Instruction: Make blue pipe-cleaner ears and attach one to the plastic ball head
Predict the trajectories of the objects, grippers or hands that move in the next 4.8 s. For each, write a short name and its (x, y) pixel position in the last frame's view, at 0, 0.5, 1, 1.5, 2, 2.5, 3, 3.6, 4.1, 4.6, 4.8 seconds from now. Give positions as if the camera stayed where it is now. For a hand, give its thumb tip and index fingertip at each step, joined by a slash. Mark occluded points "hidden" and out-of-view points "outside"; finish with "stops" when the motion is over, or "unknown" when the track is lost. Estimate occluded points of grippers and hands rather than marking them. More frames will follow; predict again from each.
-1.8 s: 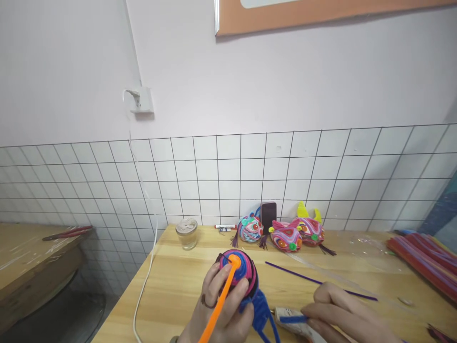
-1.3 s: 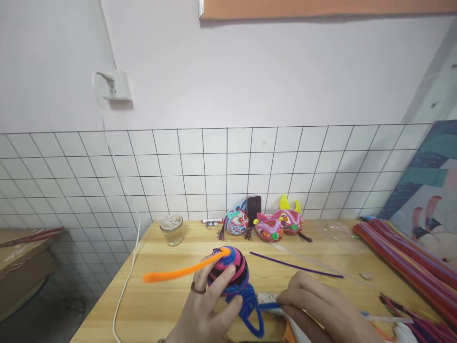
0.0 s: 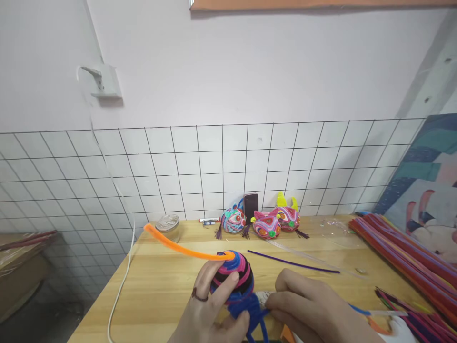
plastic ball head wrapped in striped pipe cleaners: (235, 276) (234, 276) (236, 278) (239, 280) (223, 285) (224, 299) stops
long blue pipe cleaner: (355, 309) (345, 297) (335, 290) (327, 286) hidden hidden hidden hidden (241, 271) (283, 286) (284, 285)
left hand: (233, 303)/(248, 311) (231, 302)/(242, 290) (235, 305)/(244, 311) (234, 307)/(249, 300) (234, 306)/(233, 274) (224, 281)/(225, 276) (226, 278)/(226, 280) stops
right hand: (275, 308)/(270, 318) (282, 307)/(262, 311) (271, 315)/(260, 315) (261, 301)/(258, 307) (232, 269)/(231, 273) (230, 275)/(232, 282) (230, 276)/(232, 284) (231, 276)/(230, 284) (234, 277)/(229, 275) (240, 281)/(238, 278) (237, 271)/(237, 269)

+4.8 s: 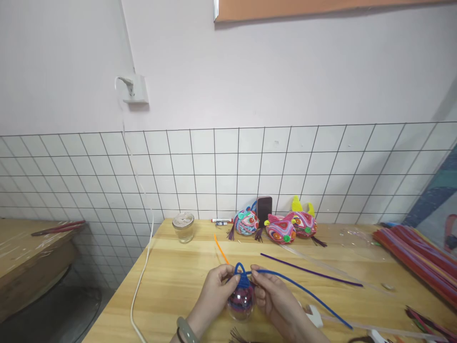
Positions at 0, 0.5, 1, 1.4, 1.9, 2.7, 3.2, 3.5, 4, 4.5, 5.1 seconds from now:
long blue pipe cleaner: (303, 289) (298, 281) (302, 290) (303, 289) (307, 293) (308, 295) (306, 299) (303, 301) (299, 300) (291, 300) (299, 300)
right hand: (254, 270)/(253, 269) (246, 274)/(245, 272) (246, 275)/(246, 274) (245, 276)/(246, 273) (243, 274)/(243, 273) (242, 273)/(240, 278) stops

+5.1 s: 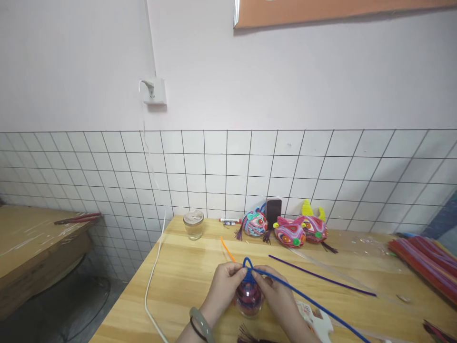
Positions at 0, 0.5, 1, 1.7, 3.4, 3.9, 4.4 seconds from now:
long blue pipe cleaner: (311, 301) (309, 302) (307, 303) (302, 302) (256, 316) (276, 301) (236, 310)
right hand: (253, 271)/(250, 274) (253, 271)/(249, 273) (254, 271)/(249, 274) (261, 273)/(252, 273) (257, 270)/(264, 279) (260, 277)/(255, 278) (254, 278)/(257, 278)

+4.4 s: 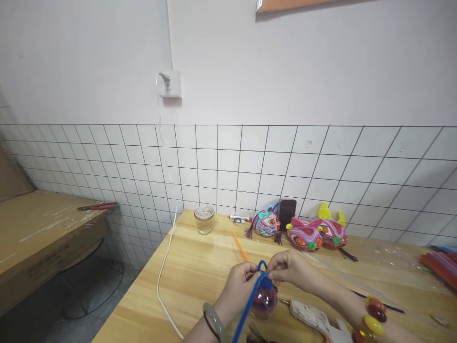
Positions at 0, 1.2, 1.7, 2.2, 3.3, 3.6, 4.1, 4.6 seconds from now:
long blue pipe cleaner: (247, 308) (225, 304) (201, 290) (198, 281) (200, 267) (200, 267) (207, 260) (207, 253)
left hand: (267, 272)/(270, 277) (264, 275)/(266, 281) (265, 276)/(267, 279) (262, 271)/(264, 279) (260, 269)/(259, 272) (261, 270)/(260, 273) (258, 264)/(260, 271) (257, 264)/(260, 276)
right hand: (266, 278)/(269, 279) (265, 274)/(269, 269) (266, 275)/(269, 265) (266, 275)/(267, 264) (264, 270)/(265, 274) (265, 270)/(264, 275) (265, 270)/(267, 276) (265, 271)/(266, 280)

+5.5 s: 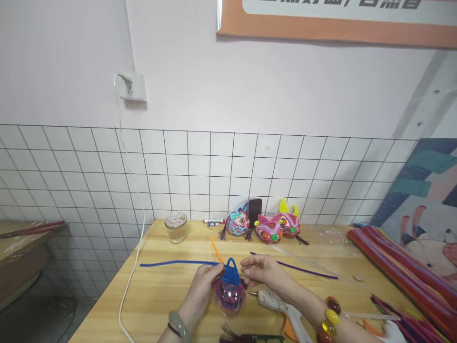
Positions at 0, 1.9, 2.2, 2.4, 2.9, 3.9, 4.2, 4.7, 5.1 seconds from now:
plastic ball head wrapped in striped pipe cleaners: (230, 294) (230, 296) (230, 286) (227, 282) (222, 304) (235, 314) (231, 311) (226, 305) (226, 305)
long blue pipe cleaner: (182, 262) (196, 254) (193, 250) (198, 244) (233, 248) (242, 265) (242, 258) (238, 260) (237, 259)
left hand: (226, 264)/(230, 272) (228, 266)/(221, 272) unknown
right hand: (243, 272)/(242, 267) (231, 267)/(233, 272) (230, 264)/(232, 267) (226, 262)/(228, 265) (245, 243)/(237, 229) (239, 276)/(236, 285) (239, 267)/(237, 279) (239, 261)/(236, 263) (237, 260)/(238, 265)

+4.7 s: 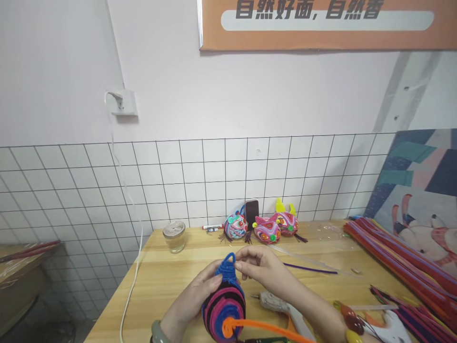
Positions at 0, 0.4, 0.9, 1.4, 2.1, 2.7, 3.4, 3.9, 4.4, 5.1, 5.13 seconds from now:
plastic ball head wrapped in striped pipe cleaners: (224, 310) (224, 310) (225, 310) (216, 310) (211, 304) (211, 305) (210, 305) (211, 302) stops
long blue pipe cleaner: (233, 263) (234, 263) (234, 261) (275, 278) (265, 281) (268, 285) (248, 277) (250, 274) (247, 271) stops
left hand: (224, 276)/(233, 264) (223, 276)/(230, 257) (224, 277)/(234, 264) (218, 287)/(225, 276) (218, 279)/(220, 278) (218, 282)/(220, 276) (218, 280)/(219, 276) (218, 279)/(220, 273) stops
right hand: (234, 264)/(233, 267) (233, 263)/(234, 269) (230, 269)/(231, 269) (220, 275)/(223, 279) (219, 279)/(218, 283) (221, 277)/(221, 286) (255, 262)/(262, 270) (287, 299)/(295, 314) (269, 316)/(279, 328) (280, 288)/(289, 310) (282, 288)/(286, 302)

